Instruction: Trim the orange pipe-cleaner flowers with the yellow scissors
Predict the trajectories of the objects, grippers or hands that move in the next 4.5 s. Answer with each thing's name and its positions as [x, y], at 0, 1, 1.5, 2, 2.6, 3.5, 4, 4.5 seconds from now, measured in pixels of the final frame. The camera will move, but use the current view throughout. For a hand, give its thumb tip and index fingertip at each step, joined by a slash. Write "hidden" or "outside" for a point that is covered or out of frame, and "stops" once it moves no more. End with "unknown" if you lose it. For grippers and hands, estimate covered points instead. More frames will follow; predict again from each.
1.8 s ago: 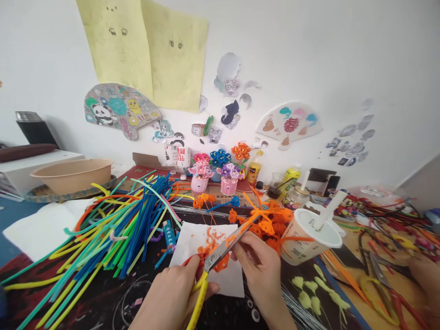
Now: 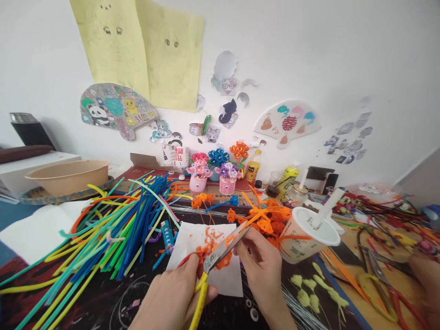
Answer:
left hand: [201, 285]/[198, 280] [200, 274]/[197, 276] [202, 274]/[197, 278] [201, 272]/[197, 276] [200, 271]/[197, 275] [201, 274]/[198, 276] [206, 275]/[201, 279] [203, 272]/[198, 276]

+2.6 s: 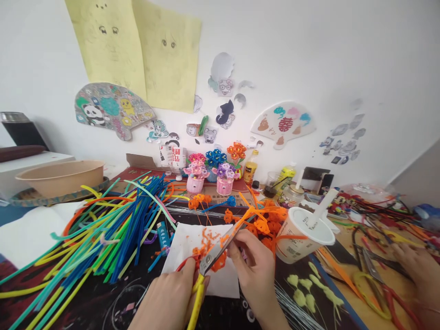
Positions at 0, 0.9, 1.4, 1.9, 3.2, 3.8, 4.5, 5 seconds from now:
orange pipe-cleaner flower: [219, 262] [218, 263] [217, 264] [216, 264] [216, 266] [219, 279] [218, 275] [218, 272]

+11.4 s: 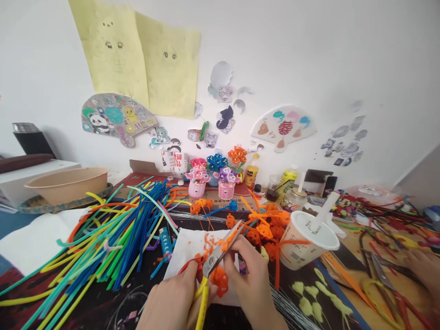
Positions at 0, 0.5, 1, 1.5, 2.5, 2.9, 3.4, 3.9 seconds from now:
yellow and red handled scissors: [207, 269] [208, 268] [199, 260] [197, 266] [196, 279] [201, 281] [162, 264] [174, 245]
orange pipe-cleaner flower: [219, 279] [218, 283] [225, 285] [229, 283] [228, 277] [235, 291] [240, 292] [232, 309]
left hand: [204, 281]/[200, 284] [203, 278]/[201, 284] [202, 259]/[210, 288] [180, 252]/[228, 297] [196, 266]/[219, 314] [204, 299]/[202, 306] [134, 296]/[149, 265] [188, 261]/[179, 252]
right hand: [230, 255]/[224, 263] [226, 255]/[224, 266] [226, 247]/[226, 258] [236, 240]/[234, 250] [242, 237]/[238, 245] [244, 237]/[241, 249] [247, 237]/[244, 249] [235, 246]/[233, 258]

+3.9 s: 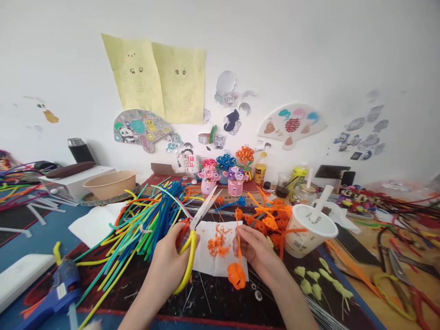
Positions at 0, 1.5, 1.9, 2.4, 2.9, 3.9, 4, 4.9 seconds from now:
yellow and red handled scissors: [192, 227] [200, 218] [208, 240] [211, 249] [211, 250] [212, 251] [212, 250] [212, 255]
orange pipe-cleaner flower: [236, 273] [289, 229] [293, 227] [299, 236] [301, 238] [304, 241] stops
left hand: [202, 239]/[196, 233] [209, 231]/[204, 224] [207, 256]/[204, 246] [211, 268]/[203, 259] [216, 268]/[203, 261] [218, 271]/[205, 266] [219, 270]/[204, 267] [215, 276]/[205, 268]
right hand: [239, 229]/[238, 239] [263, 222]/[264, 224] [266, 222]/[268, 222] [269, 225]/[272, 227] [272, 227]/[273, 228] stops

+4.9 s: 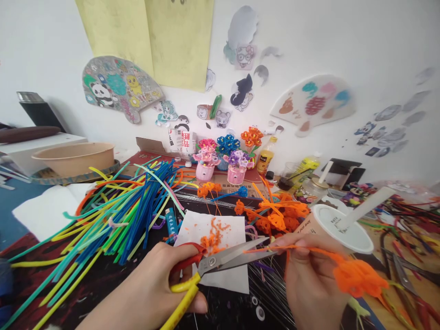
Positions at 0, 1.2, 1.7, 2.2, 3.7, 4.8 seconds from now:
yellow and red handled scissors: [204, 267] [205, 270] [206, 267] [205, 262] [192, 251] [192, 254]
orange pipe-cleaner flower: [356, 277] [365, 286] [363, 284] [345, 266] [287, 213] [283, 216]
left hand: [207, 304]/[193, 284] [211, 307]/[190, 298] [207, 303]/[188, 295] [205, 281]/[184, 285] [184, 274]/[181, 276] [193, 276]/[179, 279]
right hand: [297, 244]/[302, 247] [300, 243]/[308, 251] [300, 245]/[306, 248] [292, 237]/[295, 238] [257, 209]/[258, 210] [252, 213]/[253, 219]

